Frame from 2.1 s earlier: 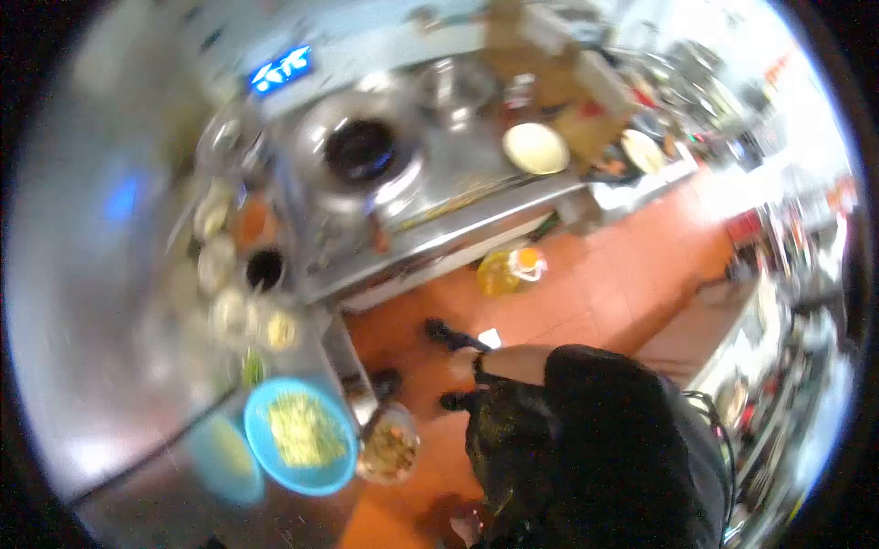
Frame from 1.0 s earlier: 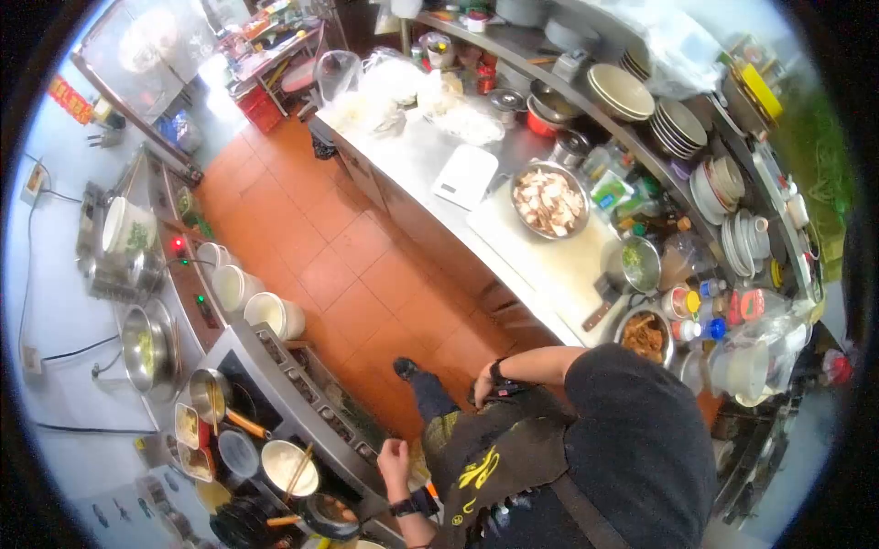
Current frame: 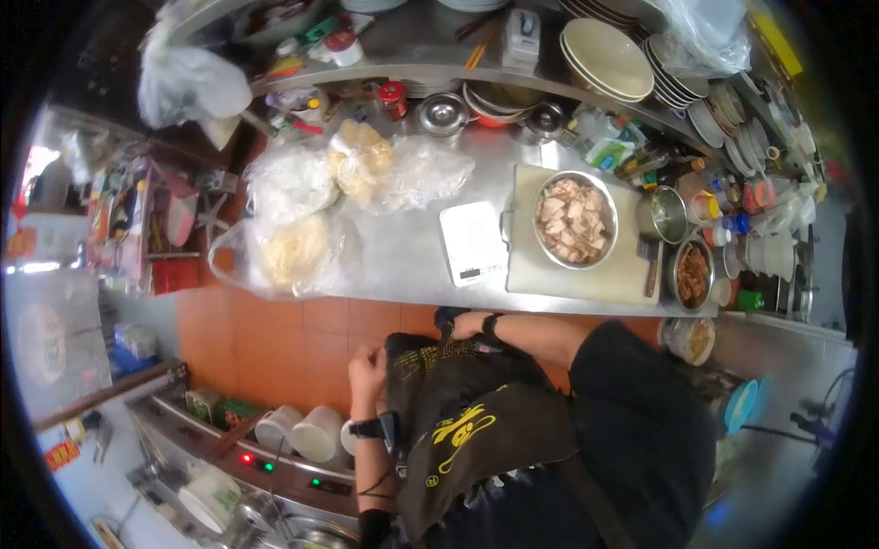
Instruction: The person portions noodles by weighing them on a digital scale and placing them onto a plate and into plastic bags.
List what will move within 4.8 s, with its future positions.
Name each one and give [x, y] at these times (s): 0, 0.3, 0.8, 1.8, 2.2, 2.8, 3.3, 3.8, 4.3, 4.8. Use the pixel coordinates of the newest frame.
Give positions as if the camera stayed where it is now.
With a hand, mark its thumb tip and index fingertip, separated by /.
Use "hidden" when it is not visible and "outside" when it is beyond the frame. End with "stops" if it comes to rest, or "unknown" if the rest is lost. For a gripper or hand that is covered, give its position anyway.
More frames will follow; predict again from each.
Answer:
clear plastic bag of yellow noodles: [360, 159] [360, 159] [350, 166] [367, 220] [368, 197] [303, 184] [303, 184] [303, 184] [345, 201] [361, 215]
crumpled clear bag of pale noodles: [426, 172] [426, 172] [419, 168] [347, 145] stops
white digital scale: [474, 243] [474, 243] [474, 243] [472, 247] [469, 262] [454, 288] stops
white square plate: hidden hidden hidden hidden hidden hidden hidden hidden [399, 135] [462, 229]
left hand: [380, 351]/[376, 349] [339, 207]/[341, 177] [326, 161]/[337, 152] [351, 216]/[351, 208] [359, 207]/[353, 199] [298, 266]/[294, 258] [299, 268]/[295, 262] [298, 268]/[295, 261] [329, 233]/[330, 218] [423, 257]/[426, 241]
right hand: [454, 338]/[459, 334] [457, 293]/[461, 274] [399, 180]/[400, 168] [456, 240]/[495, 207] [437, 216]/[484, 198] [445, 74]/[449, 70] [458, 77]/[459, 76] [468, 82]/[466, 83] [428, 173]/[424, 174] [475, 272]/[472, 271]

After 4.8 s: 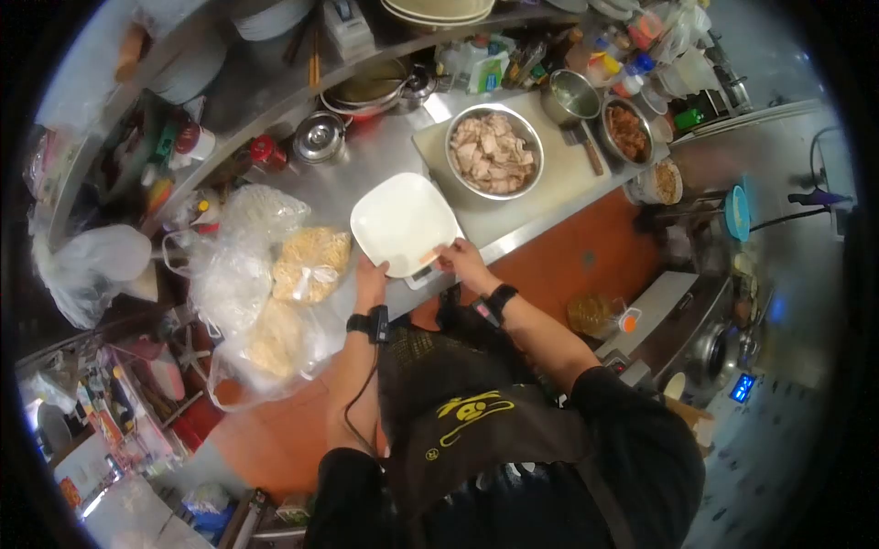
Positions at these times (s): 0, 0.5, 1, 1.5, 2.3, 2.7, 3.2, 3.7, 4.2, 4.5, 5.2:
clear plastic bag of yellow noodles: [312, 264] [312, 264] [312, 264] [312, 264] [312, 264] [317, 264] [321, 262] [280, 349] [283, 356] [272, 316] [240, 312]
left hand: [389, 267]/[382, 252] [393, 269]/[382, 259] [396, 274]/[385, 264] [393, 273]/[383, 261] [374, 286]/[366, 284] [321, 296]/[309, 281] [289, 293]/[290, 287] [252, 364]/[253, 362] [240, 372]/[238, 372] [227, 359]/[226, 356] [142, 359]/[146, 345]
right hand: [439, 252]/[436, 252] [432, 172]/[429, 159] [388, 104]/[388, 99] [395, 123]/[398, 112] [466, 288]/[446, 266] [463, 292]/[443, 269] [290, 303]/[282, 287] [268, 325]/[274, 315] [159, 317]/[161, 294] [247, 371]/[236, 353] [232, 308]/[239, 305]

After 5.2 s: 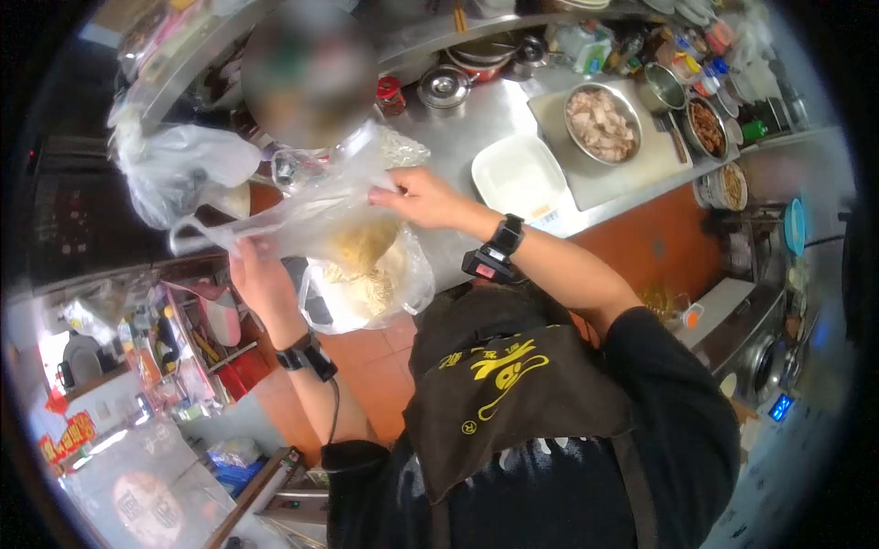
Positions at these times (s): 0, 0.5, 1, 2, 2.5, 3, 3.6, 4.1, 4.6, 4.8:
clear plastic bag of yellow noodles: [350, 226] [374, 221] [393, 229] [334, 258] [325, 259] [333, 268] [335, 243] [361, 229] [379, 221] [367, 230]
large bunch of yellow noodles: hidden hidden hidden hidden hidden hidden hidden [351, 213] [386, 114] [479, 86]
left hand: [239, 241]/[247, 228] [223, 242]/[228, 216] [296, 281]/[303, 207] [351, 328]/[340, 283] [319, 321]/[302, 282] [344, 309]/[332, 278] [308, 232]/[300, 209] [225, 226]/[245, 202] [198, 255]/[220, 221] [184, 282]/[199, 251]
right hand: [372, 195]/[374, 199] [474, 176]/[459, 179] [421, 242]/[385, 235] [331, 255]/[322, 249] [346, 249]/[334, 239] [363, 239]/[349, 226] [375, 225]/[360, 207] [372, 214]/[338, 180] [419, 136]/[371, 71] [505, 106]/[460, 32]

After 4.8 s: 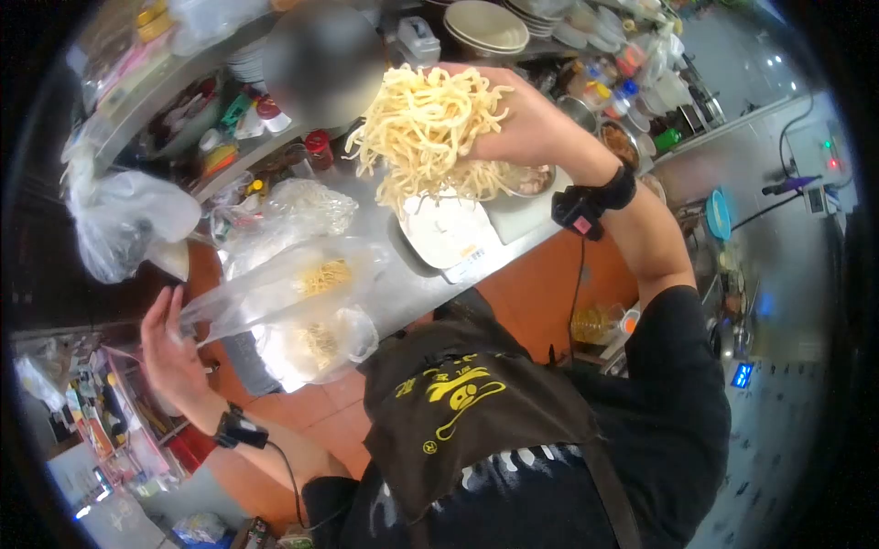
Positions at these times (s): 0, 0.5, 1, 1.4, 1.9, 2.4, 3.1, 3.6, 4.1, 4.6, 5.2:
clear plastic bag of yellow noodles: [309, 281] [321, 289] [331, 291] [331, 295] [338, 293] [379, 283] [325, 284] [334, 272] [326, 284] [342, 283] [355, 276]
large bunch of yellow noodles: [429, 135] [437, 213] [434, 217] [439, 218] stops
small handful of yellow noodles: hidden hidden hidden hidden hidden hidden hidden hidden [379, 254] [444, 206] [445, 209]
left hand: [144, 330]/[158, 298] [146, 362]/[158, 330] [154, 361]/[165, 328] [159, 365]/[167, 332] [161, 355]/[173, 321] [257, 300]/[273, 276] [305, 358]/[313, 313] [254, 301]/[276, 281] [212, 268]/[235, 254] [183, 314]/[204, 293] [200, 301]/[222, 282]
right hand: [450, 150]/[416, 90] [451, 219]/[440, 195] [444, 239]/[438, 191] [457, 239]/[448, 189] [453, 238]/[447, 200] [460, 215]/[456, 193] [343, 297]/[338, 291] [336, 283]/[333, 279] [387, 262]/[361, 240] [458, 218]/[445, 195] [445, 236]/[442, 202]

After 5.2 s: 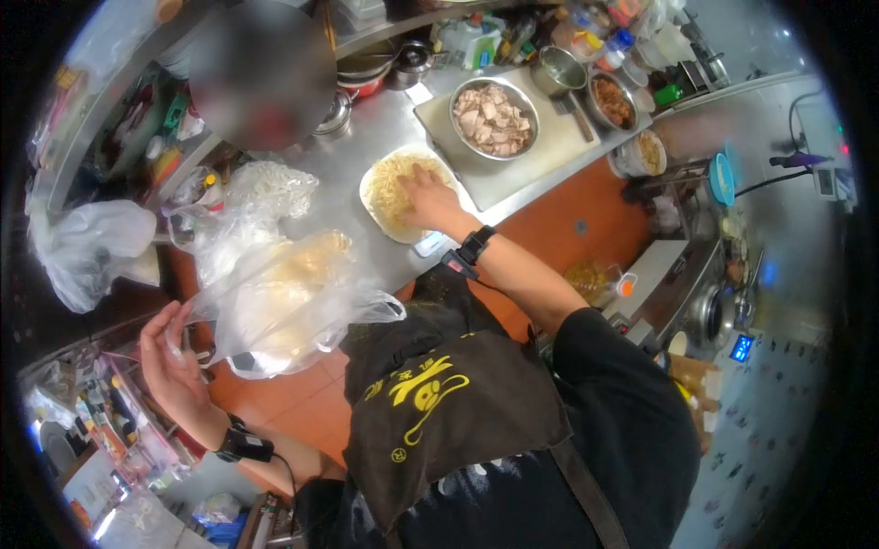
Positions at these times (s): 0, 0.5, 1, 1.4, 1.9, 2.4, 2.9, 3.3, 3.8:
clear plastic bag of yellow noodles: [291, 281] [296, 282] [295, 288] [285, 307] [268, 305] [293, 282] [302, 283] stops
small handful of yellow noodles: hidden hidden hidden hidden [293, 279] [356, 247] [401, 180] hidden hidden
left hand: [145, 337]/[163, 312] [151, 336]/[169, 308] [168, 333]/[189, 307] [201, 362]/[220, 328] [178, 352]/[194, 330] [172, 325]/[192, 304] [190, 333]/[212, 314] [194, 334]/[213, 311] [200, 328]/[217, 309]
right hand: [407, 213]/[401, 175] [417, 194]/[411, 161] [436, 173]/[432, 167] [295, 287]/[285, 283] [301, 271]/[291, 266] [362, 261]/[341, 238] [404, 192]/[410, 159] [416, 171]/[419, 153] [459, 162]/[455, 159]

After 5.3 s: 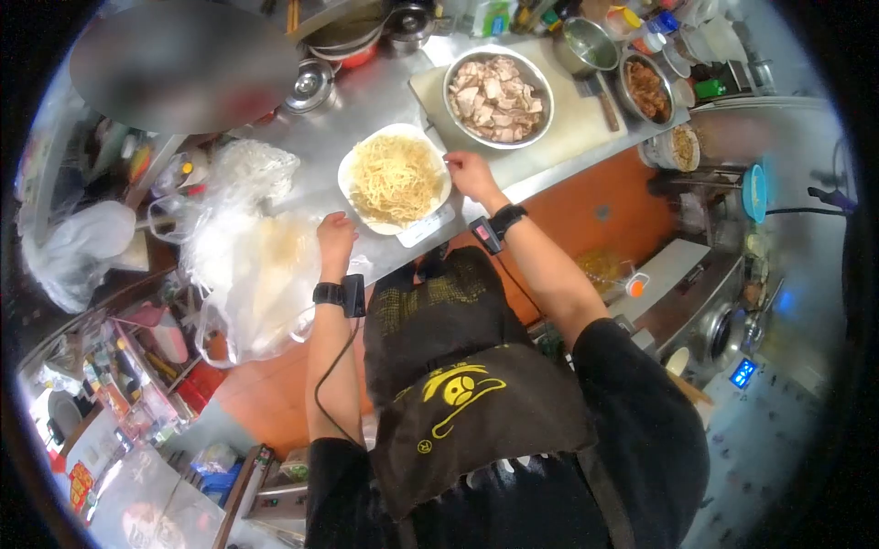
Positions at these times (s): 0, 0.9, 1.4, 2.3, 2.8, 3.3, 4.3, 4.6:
white square plate: [394, 178] [395, 179] [391, 180] [469, 213] [581, 186] [588, 141] [584, 134] [584, 134]
large bunch of yellow noodles: [394, 178] [398, 179] [393, 181] [466, 213] [577, 186] [585, 142] [584, 134] [584, 134]
left hand: [352, 221]/[348, 212] [359, 210]/[355, 209] [356, 211]/[352, 211] [416, 230]/[411, 229] [539, 204]/[535, 203] [551, 154]/[548, 153] [542, 168]/[536, 162] [489, 231]/[475, 218]
right hand: [453, 163]/[449, 156] [443, 158]/[445, 157] [441, 165]/[444, 162] [519, 211]/[518, 209] [612, 194]/[609, 192] [616, 145]/[614, 145] [627, 153]/[625, 150] [585, 198]/[578, 188]

